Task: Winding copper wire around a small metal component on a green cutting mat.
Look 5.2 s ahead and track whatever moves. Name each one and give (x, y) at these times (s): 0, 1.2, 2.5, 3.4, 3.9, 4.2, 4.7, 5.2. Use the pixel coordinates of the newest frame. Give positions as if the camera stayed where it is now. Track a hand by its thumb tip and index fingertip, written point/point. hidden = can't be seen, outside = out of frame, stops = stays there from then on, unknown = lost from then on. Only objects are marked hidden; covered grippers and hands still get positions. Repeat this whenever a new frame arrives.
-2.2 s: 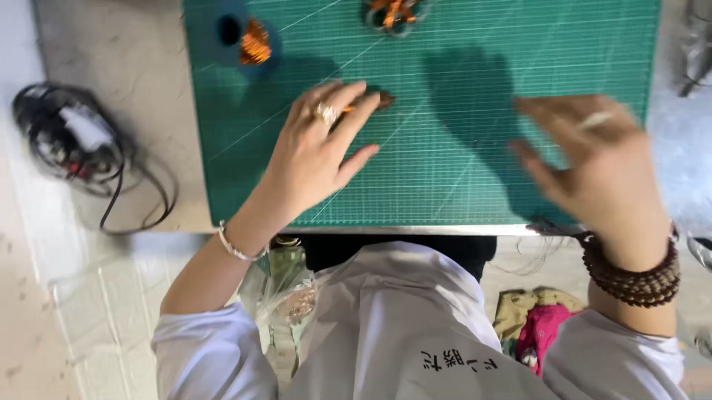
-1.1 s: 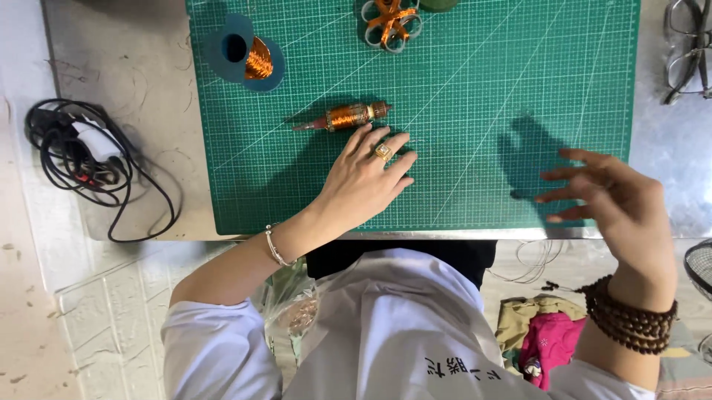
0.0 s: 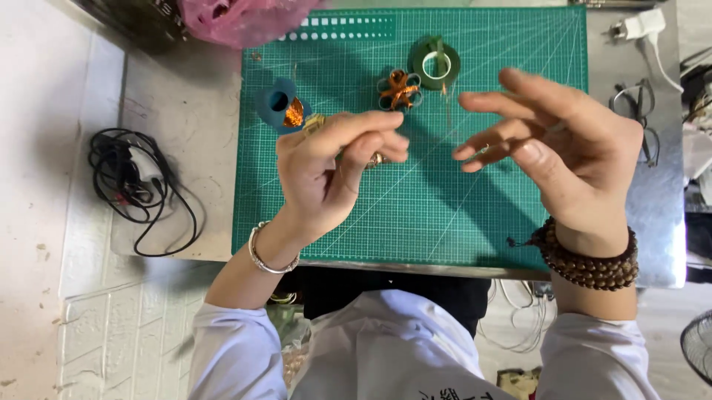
thin copper wire strand: (447, 111) (476, 87) hidden (462, 132) (428, 120) (484, 117) (426, 137) (489, 50)
left hand: (368, 142)/(395, 120) (385, 74)/(433, 58) (421, 100)/(385, 128) (451, 146)/(456, 146) (429, 69)/(442, 42) (446, 124)/(470, 121) (439, 79)/(447, 53) (413, 40)/(464, 107)
right hand: (519, 146)/(510, 74) (507, 87)/(498, 96) (641, 41)/(612, 59) (476, 127)/(476, 135) (439, 136)/(425, 121) (510, 115)/(503, 111) (437, 156)/(432, 152) (497, 75)/(497, 70)

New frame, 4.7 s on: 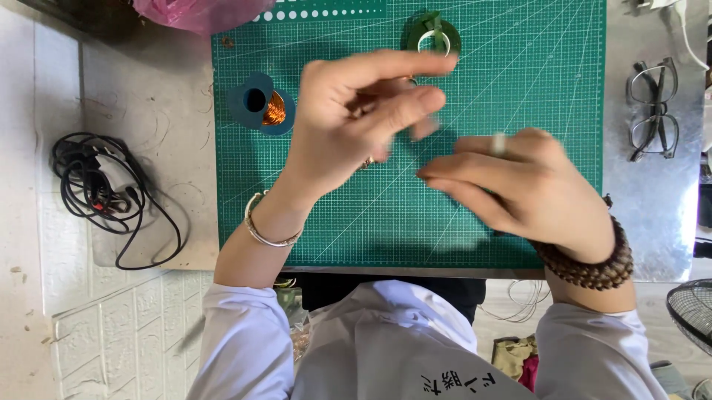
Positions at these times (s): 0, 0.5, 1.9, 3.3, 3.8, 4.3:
thin copper wire strand: (423, 167) (501, 62) (489, 146) (423, 113) (487, 139) (440, 116)
left hand: (438, 102)/(448, 68) (404, 71)/(468, 133) (452, 174)/(474, 174) (409, 64)/(422, 29) (439, 143)/(484, 133) (444, 142)/(465, 129)
right hand: (436, 185)/(430, 177) (509, 85)/(508, 76) (591, 56)/(571, 45) (435, 151)/(427, 141) (507, 164)/(498, 157) (478, 105)/(462, 118)

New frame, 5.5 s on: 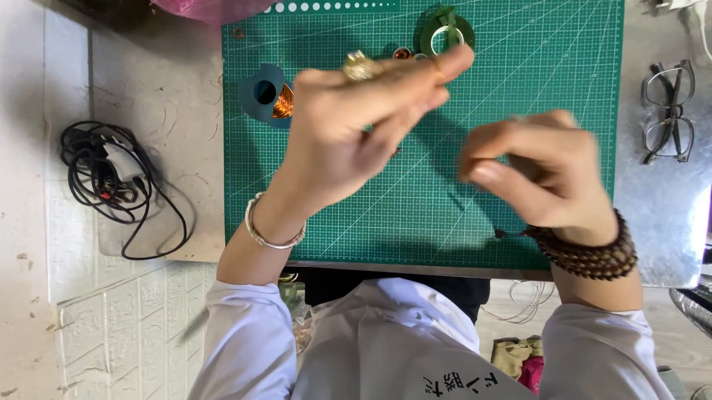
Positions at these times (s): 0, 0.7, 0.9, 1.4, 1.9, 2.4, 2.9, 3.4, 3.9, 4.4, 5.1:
thin copper wire strand: (438, 69) (429, 95) (465, 73) (455, 142) (478, 104) (437, 72) (479, 197) (481, 186) (469, 132) (451, 101) (474, 205)
left hand: (434, 96)/(452, 61) (424, 128)/(455, 91) (429, 96)/(474, 65) (441, 170)/(465, 167) (466, 111)/(461, 110) (432, 125)/(464, 59) (468, 223)/(499, 217) (452, 186)/(481, 200) (465, 140)/(460, 138) (429, 118)/(451, 100) (486, 226)/(479, 231)
right hand: (475, 164)/(465, 177) (449, 147)/(450, 161) (465, 159)/(456, 161) (479, 137)/(464, 134) (511, 122)/(492, 126) (450, 145)/(434, 136) (557, 121)/(527, 116) (525, 141)/(504, 137) (517, 144)/(503, 154) (483, 156)/(474, 159) (490, 164)/(480, 166)

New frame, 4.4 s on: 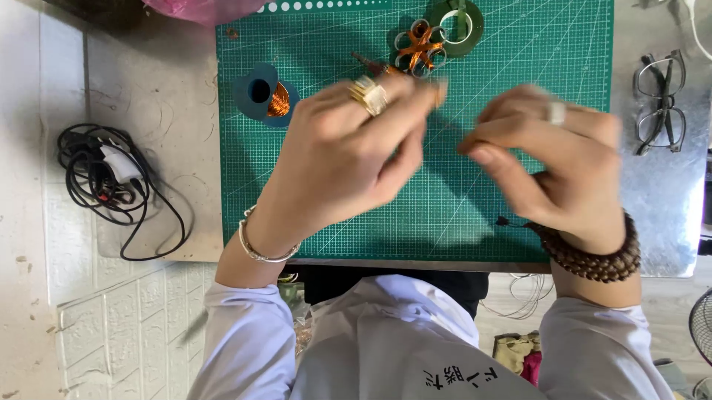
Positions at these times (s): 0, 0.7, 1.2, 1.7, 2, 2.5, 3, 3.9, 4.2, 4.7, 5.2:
thin copper wire strand: (438, 94) (462, 196) (471, 183) (452, 141) (457, 125) (398, 108) (364, 100) (377, 156) (363, 156) (331, 155) (358, 191)
left hand: (418, 112)/(438, 93) (473, 215)/(467, 220) (466, 202)/(470, 196) (455, 157)/(438, 147) (440, 171)/(476, 117) (390, 114)/(388, 106) (368, 143)/(376, 89) (379, 161)/(351, 182) (344, 146)/(359, 162) (325, 189)/(356, 163) (347, 256)/(387, 220)
right hand: (471, 147)/(463, 151) (478, 155)/(469, 158) (498, 161)/(489, 160) (482, 140)/(481, 150) (465, 138)/(467, 155) (418, 122)/(414, 125) (386, 143)/(376, 140) (392, 151)/(385, 150) (386, 141)/(376, 141) (375, 190)/(371, 189) (406, 197)/(403, 197)

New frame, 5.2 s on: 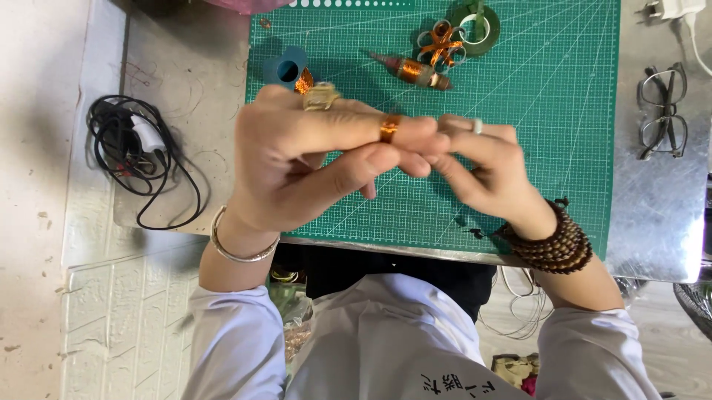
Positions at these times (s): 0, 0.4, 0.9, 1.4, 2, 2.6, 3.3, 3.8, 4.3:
thin copper wire strand: (388, 129) (437, 92) outside (471, 39) outside (468, 46) (471, 21) (459, 11) (478, 4)
left hand: (388, 149)/(424, 124) (435, 115)/(469, 105) (486, 10)/outside (472, 51)/(458, 67) outside (471, 38)/(480, 68) (472, 10)/(475, 49) (450, 8)/(425, 36) (432, 46)/(477, 7)
right hand: (427, 155)/(423, 156) (481, 122)/(469, 115) (497, 52)/(486, 54) (495, 45)/(483, 56) (431, 55)/(423, 72) (481, 49)/(467, 63) (467, 40)/(460, 39) (496, 9)/(481, 21) (486, 47)/(473, 61)

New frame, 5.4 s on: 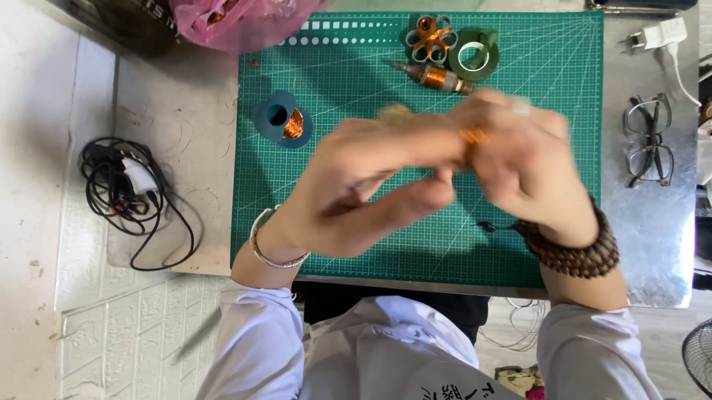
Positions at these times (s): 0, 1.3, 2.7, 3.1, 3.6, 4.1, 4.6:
thin copper wire strand: (474, 139) (464, 194) (449, 125) (450, 142) (444, 71) (435, 43) (412, 66)
left hand: (439, 192)/(478, 158) (426, 246)/(488, 219) (415, 175)/(458, 154) (446, 153)/(438, 166) (431, 135)/(453, 78) (431, 107)/(460, 31) (403, 147)/(401, 67)
right hand: (486, 156)/(488, 182) (480, 150)/(464, 158) (480, 122)/(476, 165) (505, 118)/(497, 141) (451, 159)/(451, 153) (455, 149)/(454, 151) (461, 150)/(455, 159)

